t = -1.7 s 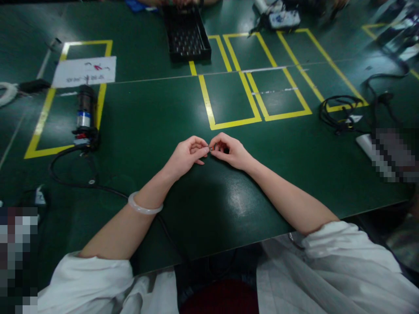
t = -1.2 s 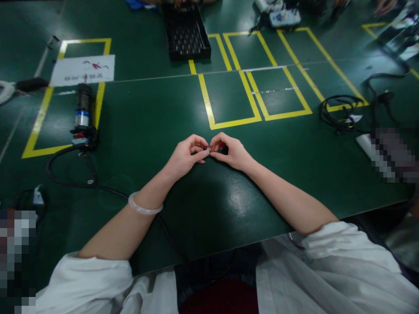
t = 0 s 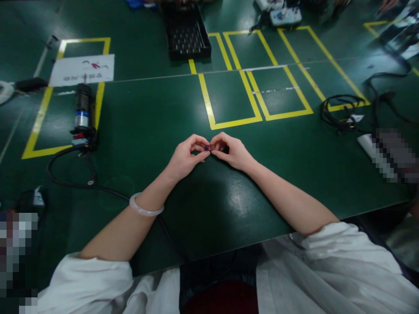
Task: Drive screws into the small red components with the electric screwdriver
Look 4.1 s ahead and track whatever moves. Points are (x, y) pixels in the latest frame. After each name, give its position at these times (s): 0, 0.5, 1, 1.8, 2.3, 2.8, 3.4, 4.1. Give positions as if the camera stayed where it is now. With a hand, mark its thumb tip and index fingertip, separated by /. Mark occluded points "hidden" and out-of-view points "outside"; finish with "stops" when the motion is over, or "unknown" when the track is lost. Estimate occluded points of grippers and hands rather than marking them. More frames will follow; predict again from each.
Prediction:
black electric screwdriver: (83, 116) (83, 116) (83, 116) (83, 116) (83, 116) (128, 117) (186, 119) (197, 122)
left hand: (213, 154)/(208, 147) (212, 153)/(208, 147) (212, 153)/(208, 148) (212, 154)/(208, 148) (104, 130)/(72, 112) unknown

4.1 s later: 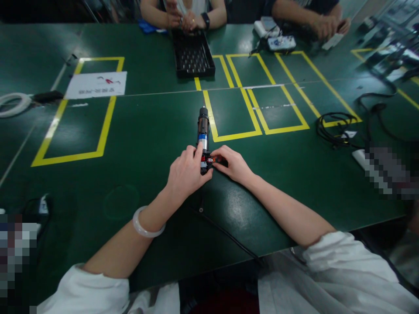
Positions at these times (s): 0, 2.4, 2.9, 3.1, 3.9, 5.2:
black electric screwdriver: (204, 138) (75, 124) stops
small red component: (213, 160) (118, 122) (212, 162) stops
left hand: (209, 168)/(202, 143) (122, 129)/(124, 123) (212, 158)/(214, 150) (211, 155)/(211, 160) (216, 162)/(212, 161) (213, 164)/(209, 158)

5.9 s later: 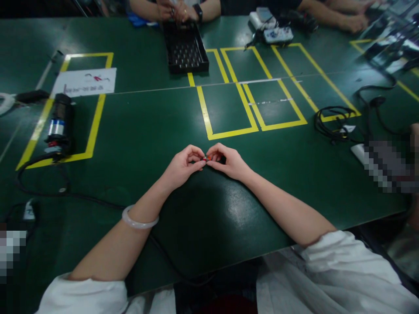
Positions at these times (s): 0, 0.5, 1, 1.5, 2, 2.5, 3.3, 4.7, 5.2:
black electric screwdriver: (58, 124) (58, 124) (58, 124) (58, 124) (62, 126) (136, 128) (200, 142) (101, 133) (65, 128)
small red component: (206, 159) (208, 158) (206, 158) (206, 159) (205, 158) (208, 157) (208, 160) (99, 148) (68, 142)
left hand: (208, 164)/(203, 157) (208, 161)/(205, 157) (208, 161)/(205, 156) (84, 142)/(41, 130) (92, 145)/(62, 135) (160, 151)/(140, 134) (205, 172)/(199, 149) (112, 145)/(91, 134) (83, 142)/(53, 134)

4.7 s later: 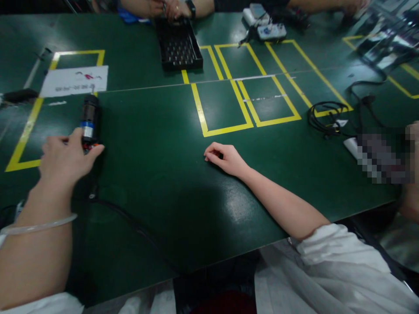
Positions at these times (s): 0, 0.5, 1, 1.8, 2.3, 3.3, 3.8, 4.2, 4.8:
black electric screwdriver: (88, 127) (49, 123) stops
small red component: (91, 147) (58, 141) (71, 127) (205, 157) stops
left hand: (104, 143)/(82, 133) (74, 140)/(42, 133) (82, 128)/(79, 123) (201, 152)/(202, 157) (205, 159)/(203, 158) (204, 158)/(200, 154) stops

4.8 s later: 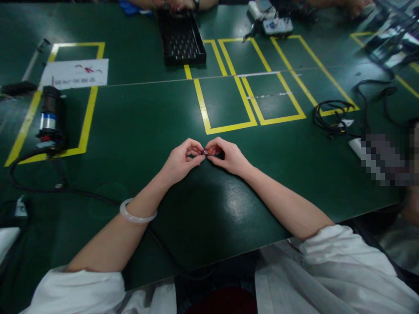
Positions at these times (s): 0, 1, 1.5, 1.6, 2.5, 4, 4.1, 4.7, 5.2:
black electric screwdriver: (49, 120) (49, 120) (53, 118) (60, 119) (194, 133) (84, 120) (84, 120) (66, 120) (42, 120)
small red component: (206, 153) (205, 152) (204, 152) (204, 152) (206, 155) (89, 140) (92, 140) (145, 148) (192, 155)
left hand: (207, 158)/(202, 152) (120, 138)/(96, 122) (92, 140)/(61, 128) (98, 139)/(67, 126) (203, 167)/(193, 143) (109, 140)/(92, 124) unknown
right hand: (210, 158)/(207, 152) (208, 156)/(208, 152) (207, 157)/(207, 152) (207, 156)/(207, 152) (208, 159)/(209, 154) (209, 156)/(206, 155) (209, 156)/(206, 155) (209, 156)/(206, 157) (205, 165)/(203, 156)

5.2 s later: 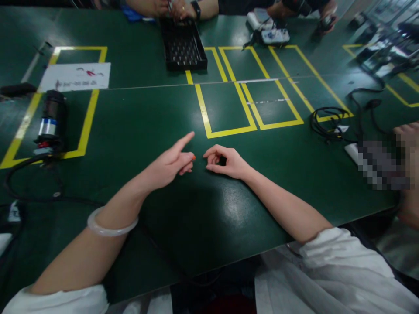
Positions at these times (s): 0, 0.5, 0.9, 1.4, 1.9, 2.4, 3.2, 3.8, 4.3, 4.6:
small red component: (194, 159) (206, 160) stops
left hand: (191, 153)/(191, 133) (204, 154)/(205, 160) (209, 162)/(205, 163) (208, 165)/(205, 160) (208, 166)/(203, 159) (208, 166)/(203, 158) (208, 166)/(203, 159) (198, 160)/(197, 153) (82, 140)/(46, 132) (89, 145)/(57, 140)

